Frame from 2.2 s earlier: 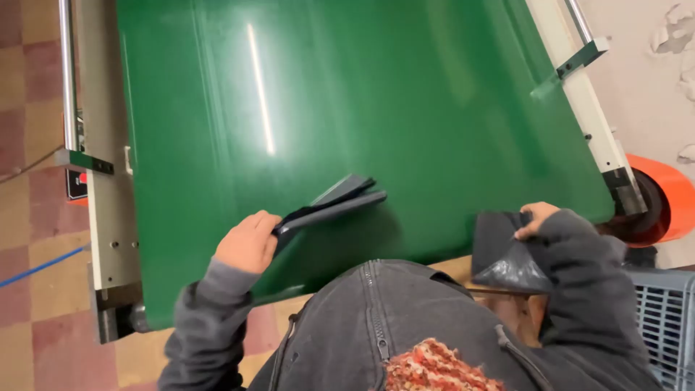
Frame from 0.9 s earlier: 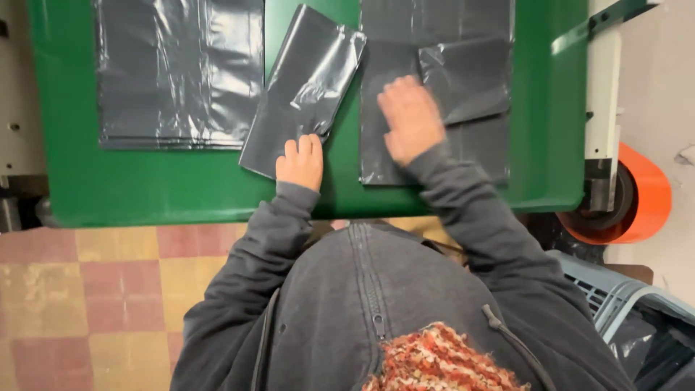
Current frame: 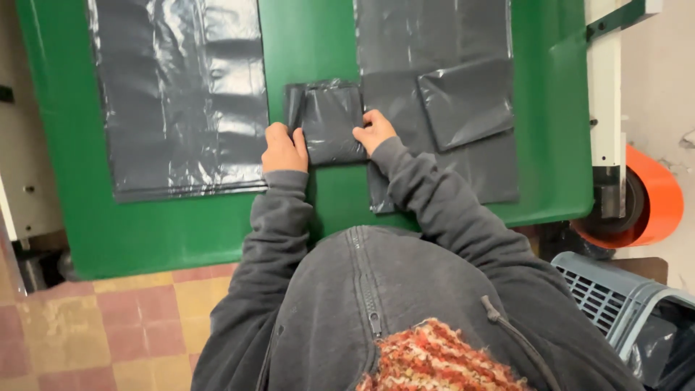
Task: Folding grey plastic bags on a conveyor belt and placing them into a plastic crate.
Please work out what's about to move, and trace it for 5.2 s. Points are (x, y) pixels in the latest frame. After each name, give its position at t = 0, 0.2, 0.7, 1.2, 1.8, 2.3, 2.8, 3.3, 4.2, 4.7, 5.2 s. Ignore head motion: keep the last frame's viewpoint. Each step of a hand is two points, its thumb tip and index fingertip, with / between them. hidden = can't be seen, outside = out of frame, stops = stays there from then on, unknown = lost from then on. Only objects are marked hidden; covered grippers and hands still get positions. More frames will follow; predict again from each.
grey plastic bag: (325, 123) (328, 122) (495, 58) (484, 104) (694, 327) hidden hidden hidden hidden hidden hidden
grey plastic bag: (467, 104) (467, 104) (467, 104) (473, 136) (692, 330) hidden hidden hidden hidden hidden hidden
grey plastic bag: (434, 71) (434, 71) (434, 71) (434, 71) (434, 71) (547, 103) (516, 61) (488, 47) (488, 39) (501, 81) (484, 117)
left hand: (300, 127)/(287, 133) (301, 122)/(281, 123) (485, 58)/(469, 44) (488, 99)/(469, 82) (488, 208)/(499, 181) (435, 216)/(445, 185) (440, 200)/(434, 177) (399, 42)/(393, 34) (359, 13)/(413, 21) (424, 139)/(422, 133) (462, 101)/(445, 97)
right hand: (355, 130)/(360, 121) (353, 136)/(361, 121) (505, 76)/(517, 69) (497, 108)/(525, 82) outside (551, 180)/(576, 176) (551, 132)/(573, 116) (605, 23)/(548, 38) (537, 22)/(537, 15) (472, 144)/(467, 109) (493, 144)/(496, 137)

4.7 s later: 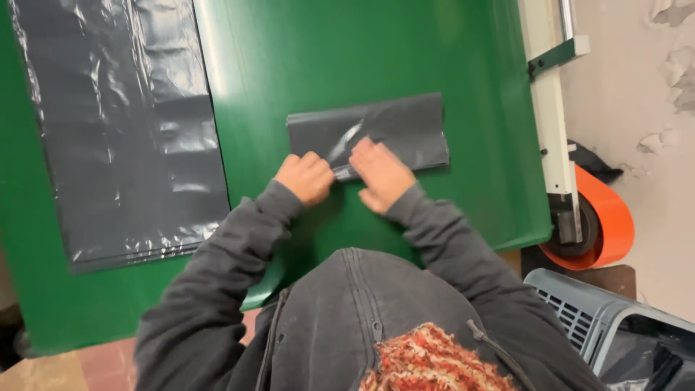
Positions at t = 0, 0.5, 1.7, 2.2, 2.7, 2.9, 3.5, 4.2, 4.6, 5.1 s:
grey plastic bag: (369, 135) (388, 160) (390, 149) (390, 149) (390, 149) (390, 149) (390, 149) hidden hidden hidden
grey plastic bag: (125, 125) (125, 125) (111, 146) (168, 100) (113, 106) (108, 127) (212, 193) (239, 276) (218, 250) (229, 225)
left hand: (325, 186)/(323, 180) (363, 147)/(352, 143) (107, 199)/(101, 187) (98, 63)/(63, 47) (41, 104)/(91, 95) (122, 169)/(80, 138) (179, 175)/(190, 175) (220, 255)/(209, 252) (198, 246)/(184, 240) (194, 245)/(194, 236)
right hand: (366, 190)/(354, 159) (406, 184)/(408, 177) (255, 159)/(259, 156) (208, 50)/(215, 26) (210, 128)/(192, 117) (203, 157)/(185, 135) (246, 216)/(253, 215) (349, 269)/(384, 248) (293, 211)/(280, 196) (284, 183)/(277, 184)

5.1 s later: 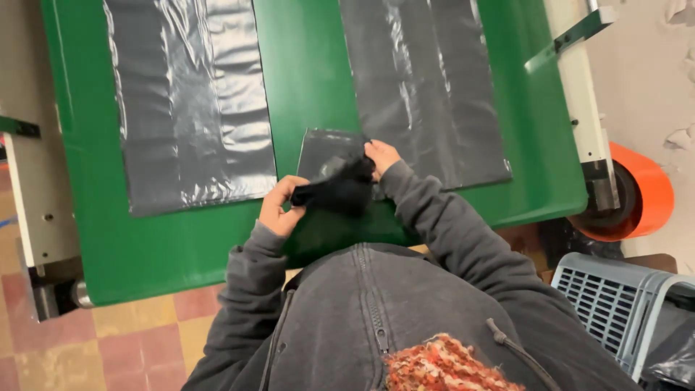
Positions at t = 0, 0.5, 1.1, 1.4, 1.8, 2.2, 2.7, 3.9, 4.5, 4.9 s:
grey plastic bag: (337, 177) (334, 165) (337, 174) (396, 205) (679, 322) hidden hidden hidden hidden hidden
grey plastic bag: (426, 87) (426, 87) (426, 87) (426, 87) (426, 87) (480, 146) (455, 145) (389, 95) (397, 159) (411, 181)
left hand: (299, 199)/(299, 189) (304, 159)/(294, 149) (318, 170)/(300, 160) (390, 196)/(384, 183) (424, 241)/(434, 211) (409, 232)/(413, 206) (408, 215)/(402, 198) (367, 87)/(369, 86) (352, 198)/(342, 172) (395, 168)/(397, 186)
right hand: (366, 145)/(357, 147) (372, 133)/(361, 135) (334, 203)/(336, 157) (415, 191)/(416, 173) (692, 349)/outside (510, 191)/(539, 185) (518, 157)/(541, 136) (427, 49)/(433, 34) (448, 180)/(442, 170) (419, 210)/(414, 197)

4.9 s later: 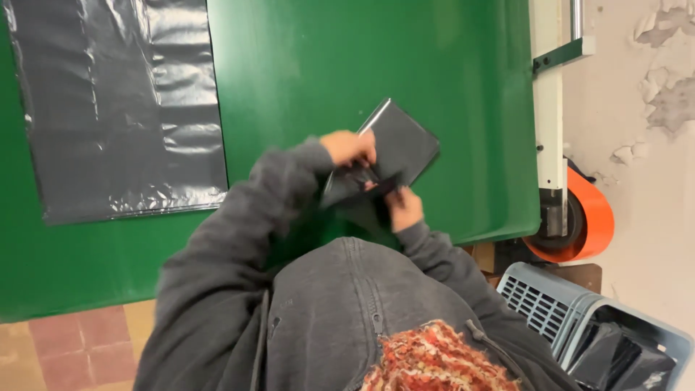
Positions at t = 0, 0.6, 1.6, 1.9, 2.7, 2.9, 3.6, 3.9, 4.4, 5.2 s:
grey plastic bag: (382, 157) (406, 130) (406, 130) (406, 130) (406, 130) (406, 130) (406, 130) (436, 135) (461, 178) (608, 326)
grey plastic bag: (119, 103) (127, 91) (203, 97) (221, 66) (205, 115) (215, 120) (302, 124) (429, 123) (465, 171) (609, 326)
left hand: (367, 141)/(367, 162) (236, 175)/(209, 137) (136, 123)/(135, 115) outside (141, 138)/(114, 98) (181, 172)/(173, 160) (278, 121)/(261, 108) (406, 111)/(394, 95) (446, 163)/(449, 145) (430, 212)/(436, 193)
right hand: (386, 192)/(382, 178) (272, 189)/(267, 147) (301, 117)/(304, 109) (260, 4)/outside (286, 133)/(275, 125) (252, 167)/(238, 137) (320, 147)/(325, 141) (438, 137)/(472, 123) (474, 172)/(528, 138) (610, 333)/(626, 360)

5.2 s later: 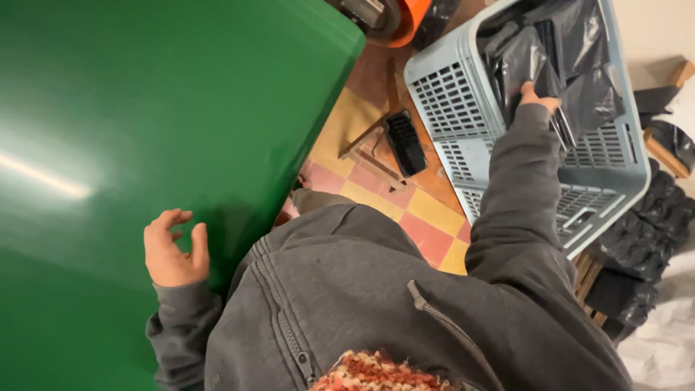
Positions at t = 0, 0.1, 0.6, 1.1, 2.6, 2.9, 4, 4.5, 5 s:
grey plastic bag: hidden outside outside (90, 125) (46, 69) (60, 118) (168, 91) (143, 69) (143, 69)
left hand: (198, 224)/(175, 209) (196, 226)/(172, 214) (228, 245)/(186, 221) (214, 242)/(174, 223) outside outside (113, 111)/(115, 115) (29, 300)/outside (12, 339)/outside
right hand: (530, 82)/(561, 92) (533, 76)/(588, 65) (532, 19)/(533, 15) (253, 87)/(273, 53) outside (86, 69)/(56, 67) (200, 100)/(190, 90) (74, 235)/(39, 217) outside

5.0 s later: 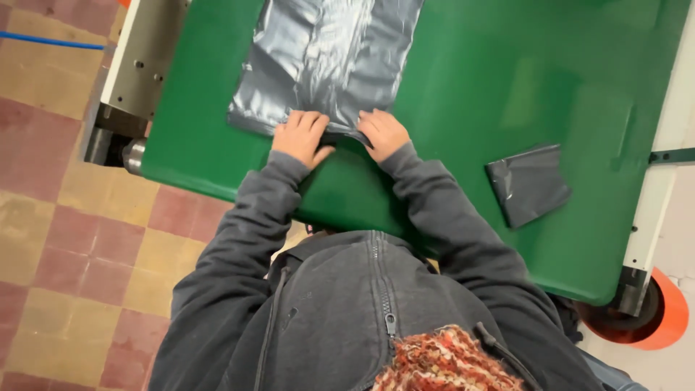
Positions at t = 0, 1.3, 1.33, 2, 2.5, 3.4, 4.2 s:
grey plastic bag: (528, 185) (528, 185) (528, 185) (528, 185) (528, 185) (512, 165) (525, 213)
grey plastic bag: (326, 56) (388, 104) (388, 100) (383, 133) (409, 155) (505, 158) (483, 193)
left hand: (324, 154)/(322, 121) (386, 43)/(395, 61) (381, 39)/(400, 72) (335, 156)/(340, 129) (399, 131)/(396, 150) (525, 132)/(510, 117) (564, 215)/(577, 198)
right hand: (361, 141)/(360, 128) (454, 54)/(460, 40) (455, 54)/(459, 37) (438, 167)/(436, 158) (406, 197)/(401, 186) (541, 174)/(582, 168) (560, 226)/(589, 203)

